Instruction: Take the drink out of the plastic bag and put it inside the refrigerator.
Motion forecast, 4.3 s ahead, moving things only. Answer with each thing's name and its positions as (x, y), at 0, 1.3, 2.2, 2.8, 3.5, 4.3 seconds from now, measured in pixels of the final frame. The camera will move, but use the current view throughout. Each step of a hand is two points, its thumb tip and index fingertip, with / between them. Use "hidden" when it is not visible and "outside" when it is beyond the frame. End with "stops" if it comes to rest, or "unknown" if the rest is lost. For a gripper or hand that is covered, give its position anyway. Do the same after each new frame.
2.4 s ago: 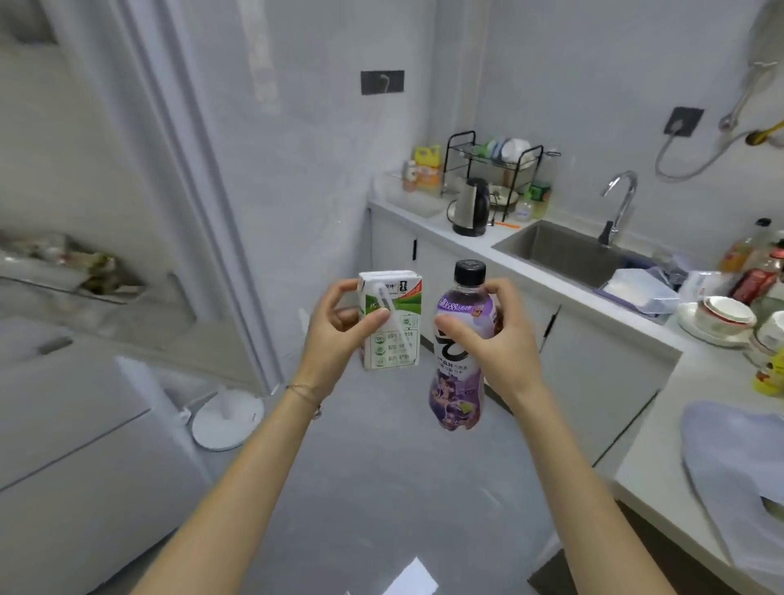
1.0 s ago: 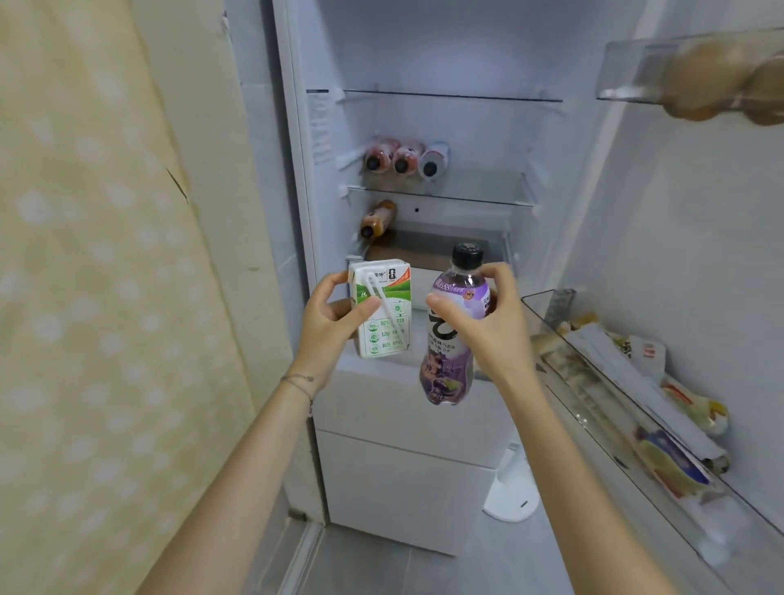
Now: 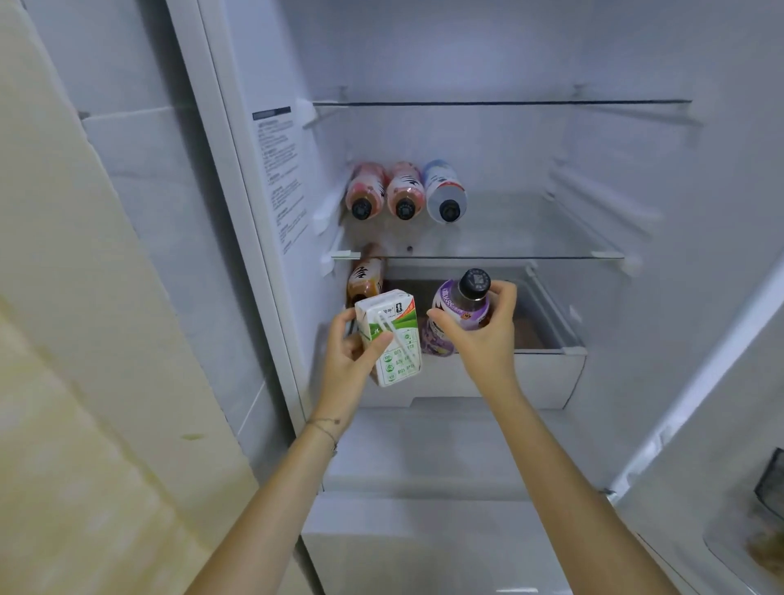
white and green drink carton: (391, 337) (384, 321) (392, 322) (399, 321) (442, 313) (513, 212)
purple drink bottle: (456, 312) (415, 291) (400, 274) (401, 272) (416, 260) (416, 260)
left hand: (387, 335)/(369, 312) (382, 322)/(364, 299) (390, 324)/(374, 302) (396, 324)/(382, 302) (439, 315)/(426, 288) (508, 218)/(494, 181)
right hand: (428, 315)/(474, 285) (414, 319)/(431, 290) (401, 308)/(411, 276) (405, 305)/(414, 276) (447, 301)/(448, 288) (524, 193)/(526, 179)

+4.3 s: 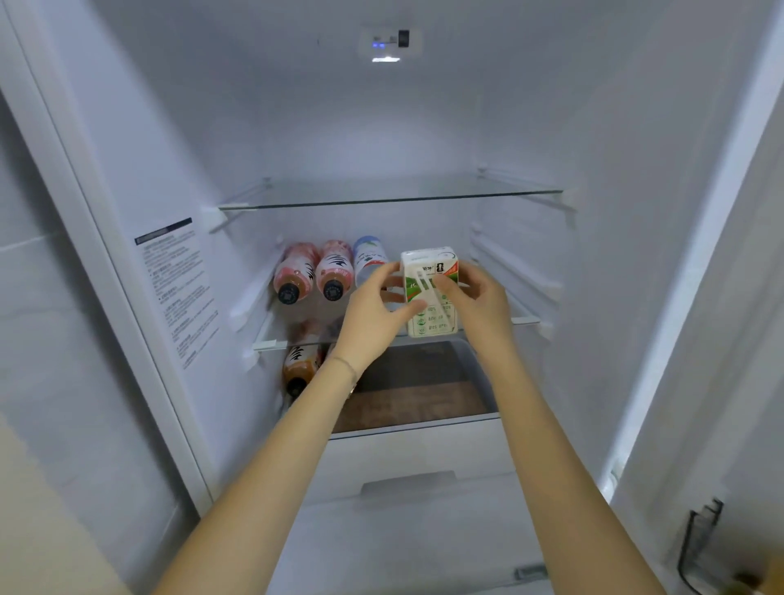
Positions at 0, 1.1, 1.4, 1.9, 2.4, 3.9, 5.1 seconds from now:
white and green drink carton: (430, 292) (452, 272) (449, 257) (446, 251) (452, 243) stops
left hand: (425, 299)/(410, 264) (439, 289)/(435, 255) (433, 336)/(438, 313) (397, 390)/(390, 356) (343, 384)/(358, 353) (394, 384)/(378, 353) (395, 390)/(380, 360)
right hand: (437, 275)/(438, 261) (441, 282)/(471, 255) (429, 269)/(458, 259) (432, 269)/(464, 252) (436, 262)/(462, 248) (440, 256)/(470, 242) (423, 278)/(458, 255)

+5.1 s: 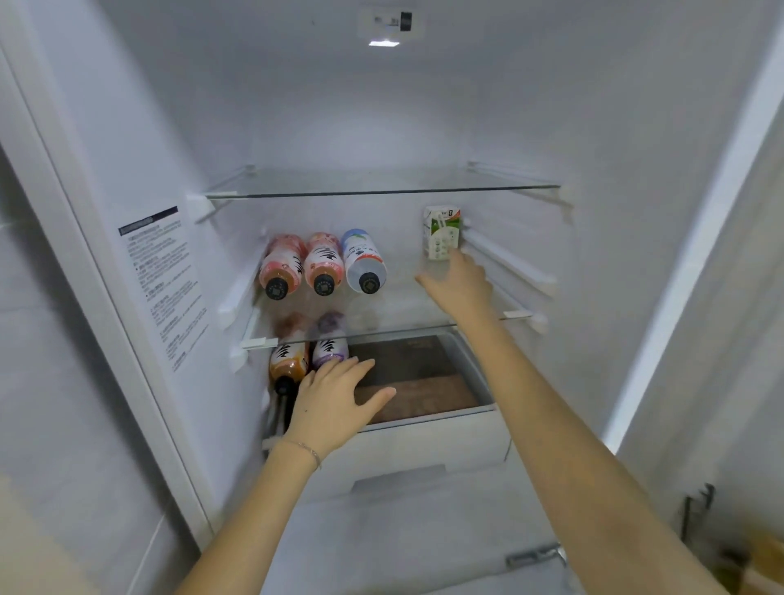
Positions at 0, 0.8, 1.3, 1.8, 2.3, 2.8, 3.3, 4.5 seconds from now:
left hand: (393, 388)/(374, 357) outside/(658, 479) unknown
right hand: (416, 273)/(451, 249) outside unknown

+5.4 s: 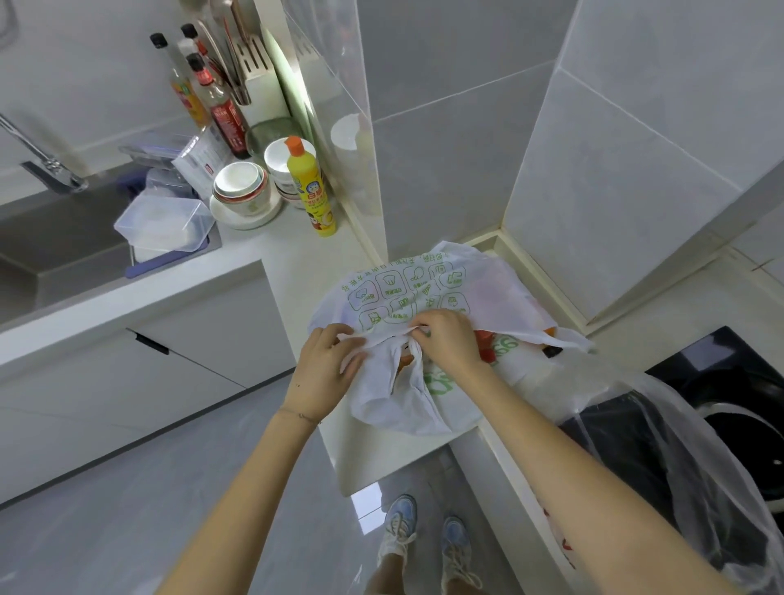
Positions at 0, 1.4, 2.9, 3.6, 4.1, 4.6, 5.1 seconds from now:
purple drink bottle: hidden (372, 374) (372, 374) (369, 387) (377, 367) (382, 378) (356, 374)
left hand: (359, 352)/(362, 342) (334, 366)/(335, 316) (356, 415)/(342, 349) (355, 416)/(340, 352) (385, 371)/(355, 323) (400, 400)/(388, 351) (376, 389)/(359, 342)
right hand: (413, 329)/(411, 330) (384, 322)/(389, 298) (384, 403)/(393, 395) (378, 405)/(390, 395) (389, 348)/(396, 330) (406, 353)/(417, 338) (413, 367)/(418, 384)

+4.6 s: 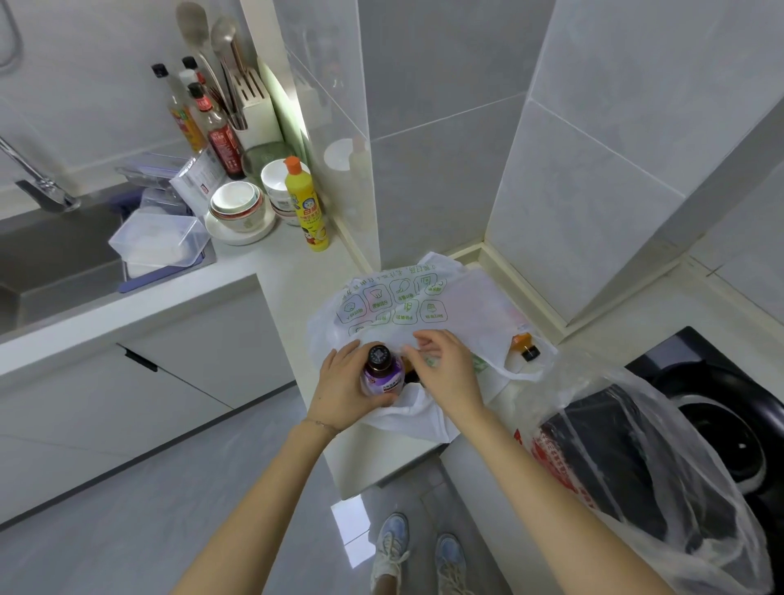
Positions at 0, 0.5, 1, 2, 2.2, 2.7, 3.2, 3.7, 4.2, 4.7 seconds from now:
purple drink bottle: (382, 372) (359, 366) (371, 366) (381, 363) (381, 365) (385, 368) (359, 425) hidden hidden hidden
orange drink bottle: (399, 361) (399, 361) (403, 364) (447, 373) (445, 369) (446, 364) (419, 333) hidden hidden hidden
left hand: (398, 396)/(385, 351) (375, 384)/(358, 342) (388, 387)/(373, 342) (399, 382)/(381, 344) (397, 385)/(382, 348) (406, 390)/(387, 352) (378, 399)/(303, 366) unknown
right hand: (403, 351)/(412, 337) (408, 368)/(413, 385) (406, 382)/(408, 381) (438, 338)/(451, 335) (441, 342)/(452, 335) (427, 385)/(452, 337) (401, 372)/(408, 298) unknown

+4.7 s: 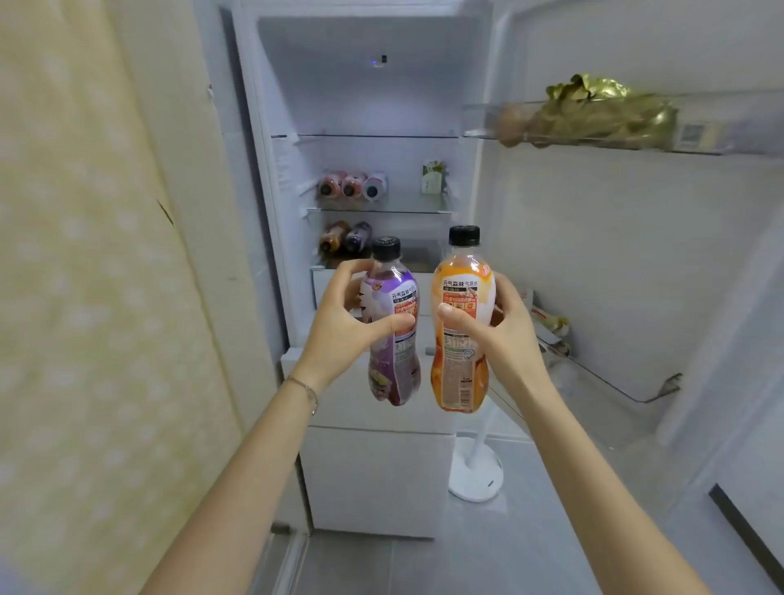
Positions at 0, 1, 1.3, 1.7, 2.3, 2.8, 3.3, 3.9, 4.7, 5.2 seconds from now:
purple drink bottle: (391, 324) (336, 232) (342, 224) (356, 227) (366, 235) (370, 242) (369, 236) (370, 232) (364, 219) (364, 219)
orange drink bottle: (462, 323) (380, 238) (381, 234) (392, 234) (391, 238) (398, 241) (399, 244) (397, 237) (378, 229) (384, 237)
left hand: (412, 316)/(380, 263) (348, 232)/(333, 208) (352, 233)/(341, 207) (365, 242)/(359, 214) (368, 252)/(374, 229) (372, 271)/(382, 248) (377, 254)/(379, 236) (373, 244)/(370, 231) (375, 231)/(379, 211) (381, 244)/(386, 244)
right hand: (441, 307)/(469, 269) (367, 234)/(388, 220) (369, 235)/(389, 217) (380, 234)/(399, 220) (381, 238)/(398, 223) (387, 241)/(404, 226) (389, 244)/(406, 228) (388, 239)/(404, 222) (369, 243)/(382, 221) (380, 252)/(383, 238)

